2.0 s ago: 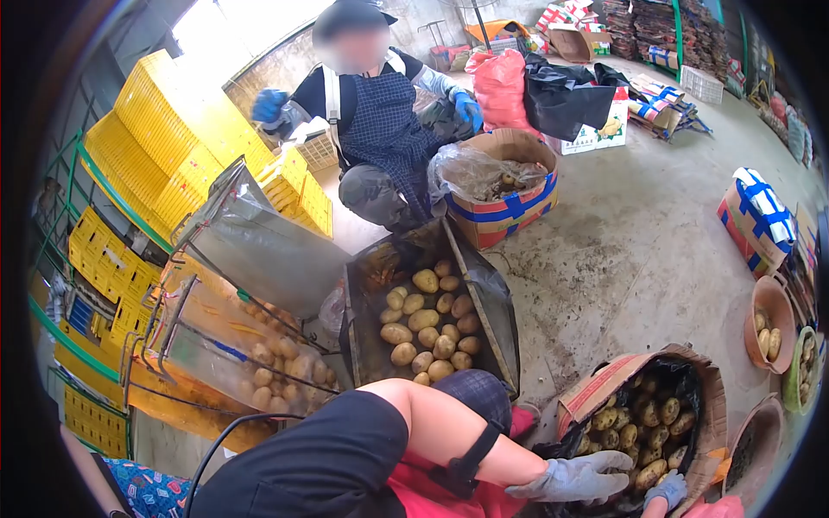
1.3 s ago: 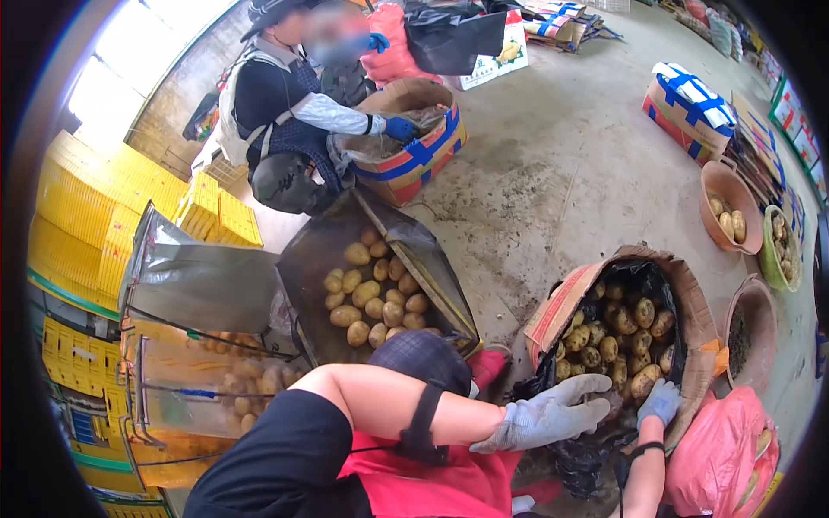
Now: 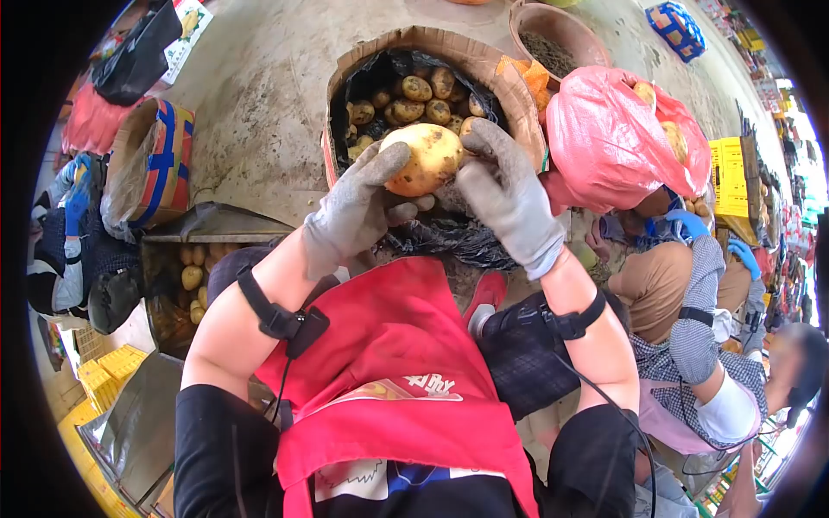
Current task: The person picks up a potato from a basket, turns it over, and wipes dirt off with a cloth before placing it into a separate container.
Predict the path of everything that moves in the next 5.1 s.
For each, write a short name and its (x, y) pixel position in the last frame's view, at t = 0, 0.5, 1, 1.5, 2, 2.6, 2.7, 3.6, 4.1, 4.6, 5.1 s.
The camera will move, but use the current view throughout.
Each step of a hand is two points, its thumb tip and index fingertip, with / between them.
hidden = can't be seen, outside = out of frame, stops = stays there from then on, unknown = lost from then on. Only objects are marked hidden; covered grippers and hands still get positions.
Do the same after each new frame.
large oval yellow potato: (421, 159) (426, 168) (423, 189) (423, 171) (423, 167) (432, 164) (434, 159) (430, 166) (182, 143) hidden hidden
dirty gray-brown cloth: (451, 199) (451, 199) (451, 199) (451, 199) (451, 199) (451, 199) (451, 199) (451, 199) (451, 199) (432, 195) (443, 206)
left hand: (405, 147)/(424, 141) (404, 147)/(434, 159) (426, 221)/(416, 152) (433, 209)/(416, 137) (434, 208)/(407, 128) (432, 198)/(410, 119) (423, 177)/(413, 119) (438, 210)/(421, 130) (156, 163)/(191, 121) (225, 301)/(229, 294) (188, 178)/(194, 169)
right hand: (458, 175)/(478, 128) (477, 165)/(472, 151) (455, 162)/(461, 152) (473, 161)/(454, 154) (470, 162)/(457, 150) (474, 157)/(440, 155) (479, 156)/(445, 143) (466, 161)/(477, 142) (498, 146)/(497, 142) (442, 211)/(439, 204) (457, 133)/(490, 134)

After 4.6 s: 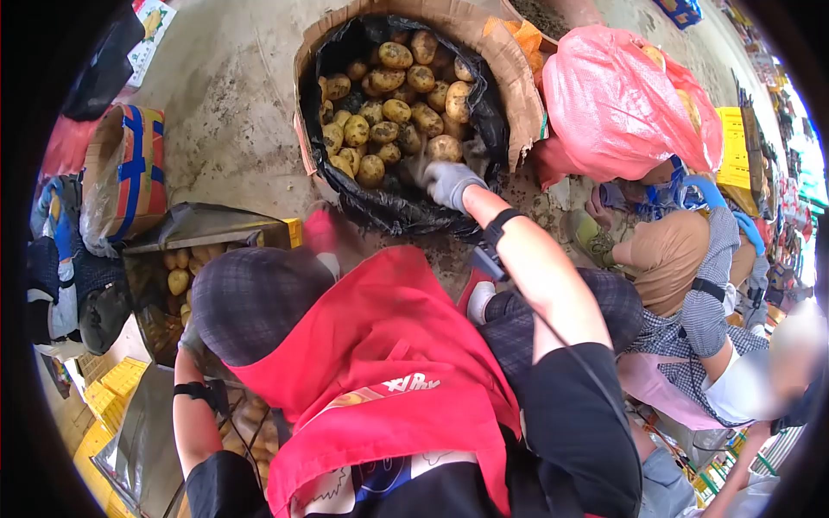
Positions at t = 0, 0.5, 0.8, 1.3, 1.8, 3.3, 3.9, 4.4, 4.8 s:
long yellow potato: (457, 101) (457, 88) (458, 93) (442, 158) (426, 159) (388, 157) (368, 111) (393, 129) (422, 137)
dirty gray-brown cloth: (420, 170) (432, 180) (432, 180) (432, 180) hidden (440, 103) (446, 141) (445, 125) (465, 109)
left hand: (211, 306)/(214, 297) (147, 190)/(154, 178) (98, 122)/(139, 89) (406, 142)/(428, 118) (416, 184)/(409, 108) (350, 106)/(399, 110) (318, 67)/(372, 76) (366, 88)/(404, 102) (394, 102)/(425, 110)
right hand: (432, 187)/(428, 179) (443, 100)/(480, 99) (472, 89)/(460, 91) (495, 127)/(474, 103) (477, 122)/(480, 102) (467, 115)/(464, 75) (459, 153)/(448, 139) (429, 188)/(414, 175) (477, 112)/(463, 90)

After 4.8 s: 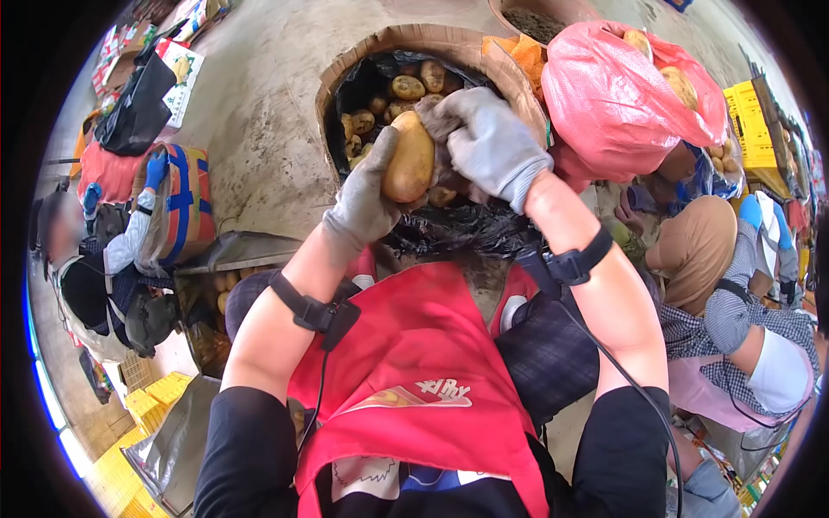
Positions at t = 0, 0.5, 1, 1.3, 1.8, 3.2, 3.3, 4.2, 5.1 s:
long yellow potato: (407, 157) (382, 146) (389, 160) (390, 144) (396, 155) hidden hidden hidden hidden
plump speckled potato: hidden hidden hidden hidden hidden (455, 159) (454, 164) (441, 163) (433, 175)
dirty gray-brown cloth: (442, 127) (456, 114) (452, 117) (412, 149) (435, 116) hidden hidden (471, 106) (465, 130)
left hand: (386, 131)/(419, 134) (354, 118)/(403, 121) (357, 133)/(417, 135) (367, 122)/(409, 123) (367, 120)/(412, 123) (223, 301)/(239, 298) (196, 274)/(211, 268) (468, 208)/(440, 119) (450, 219)/(432, 131)
right hand: (457, 128)/(442, 111) (477, 135)/(466, 122) (472, 129)/(454, 114) (420, 182)/(410, 175) (451, 124)/(440, 108) (446, 164)/(486, 161) (449, 165)/(478, 160) (484, 112)/(469, 107) (465, 131)/(451, 102)

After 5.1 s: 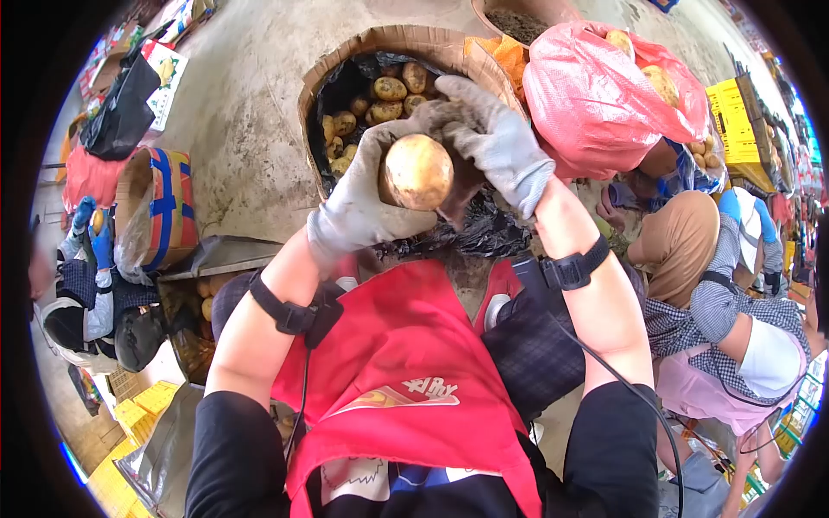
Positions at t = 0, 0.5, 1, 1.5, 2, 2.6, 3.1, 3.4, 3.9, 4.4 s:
plump speckled potato: (417, 172) (407, 164) (383, 139) (371, 138) (375, 147) (388, 156) (355, 131) (371, 137) (369, 137) (377, 141)
dirty gray-brown cloth: (447, 129) (420, 111) (445, 116) (432, 133) (427, 134) (423, 121) (431, 136) (427, 116) (432, 147) (420, 144)
left hand: (434, 217)/(415, 130) (421, 189)/(416, 129) (351, 117)/(404, 121) (328, 112)/(395, 117) (341, 122)/(393, 123) (370, 128)/(381, 115) (317, 103)/(378, 107) (337, 108)/(387, 114) (332, 116)/(395, 116) (359, 114)/(402, 121)
right hand: (447, 130)/(434, 102) (449, 148)/(425, 130) (463, 138)/(447, 130) (436, 180)/(426, 177) (428, 201)/(417, 198) (418, 152)/(409, 125) (416, 200)/(416, 184) (430, 139)/(421, 116) (441, 215)/(430, 201) (405, 214)/(388, 200)

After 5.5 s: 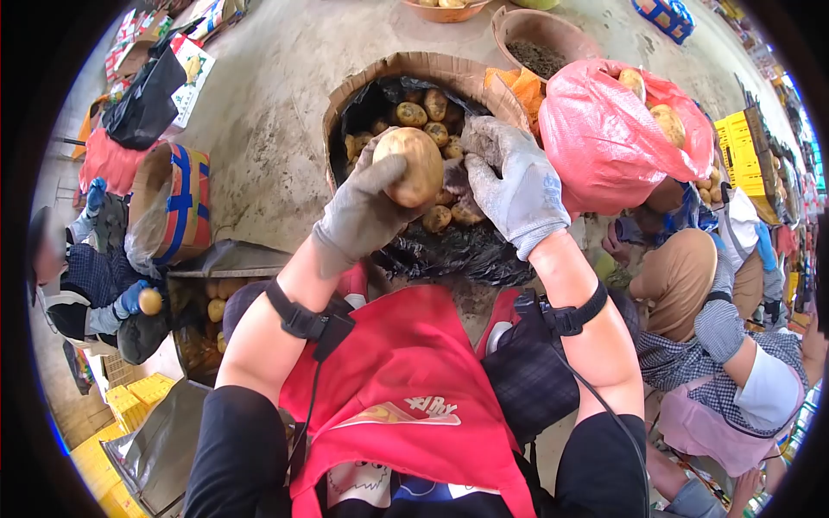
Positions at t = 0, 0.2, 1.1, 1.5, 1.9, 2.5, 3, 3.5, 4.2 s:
plump speckled potato: (408, 167) (405, 171) (430, 194) (483, 168) (645, 90) hidden hidden hidden hidden
dirty gray-brown cloth: (478, 145) (465, 150) (481, 205) (478, 212) (474, 220) stops
left hand: (393, 149)/(417, 138) (413, 185)/(408, 131) (429, 222)/(430, 144) (450, 162)/(480, 144) (408, 134)/(436, 123) (319, 110)/(354, 97) (258, 134)/(292, 114) (250, 144)/(277, 124) (270, 125)/(295, 117)
right hand: (475, 159)/(476, 130) (468, 162)/(469, 126) (469, 173)/(470, 175) (464, 193)/(497, 127) (636, 97)/(651, 83) (637, 134)/(644, 120) (465, 137)/(470, 130) (485, 177)/(490, 176) (457, 186)/(469, 164)

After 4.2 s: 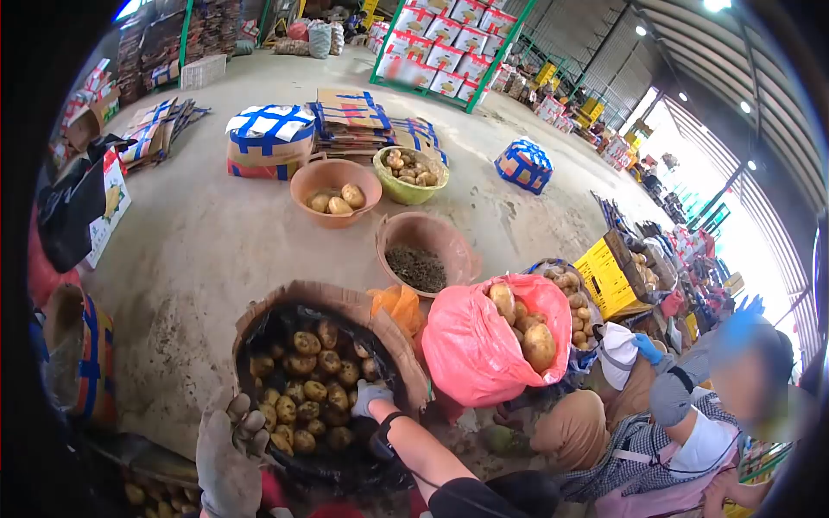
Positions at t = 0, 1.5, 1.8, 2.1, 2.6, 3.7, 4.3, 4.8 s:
large muddy potato: hidden (360, 440) (362, 443) (358, 450) (353, 444) (344, 447) (369, 456) (370, 465)
dirty gray-brown cloth: (367, 430) (367, 430) (367, 430) (367, 430) (367, 430) (389, 421) (375, 421) (393, 393)
left hand: (217, 404)/(233, 393) (366, 471)/(344, 411) (370, 475)/(356, 416) (357, 480)/(360, 429) (316, 438)/(362, 431) (371, 472)/(333, 416) (395, 473)/(372, 421) (375, 494)/(369, 428)
right hand: (357, 411)/(364, 387) (390, 469)/(374, 417) (393, 458)/(380, 415) (395, 447)/(383, 430) (386, 429)/(381, 414) (411, 430)/(396, 405) (371, 443)/(368, 420) (387, 412)/(387, 381)

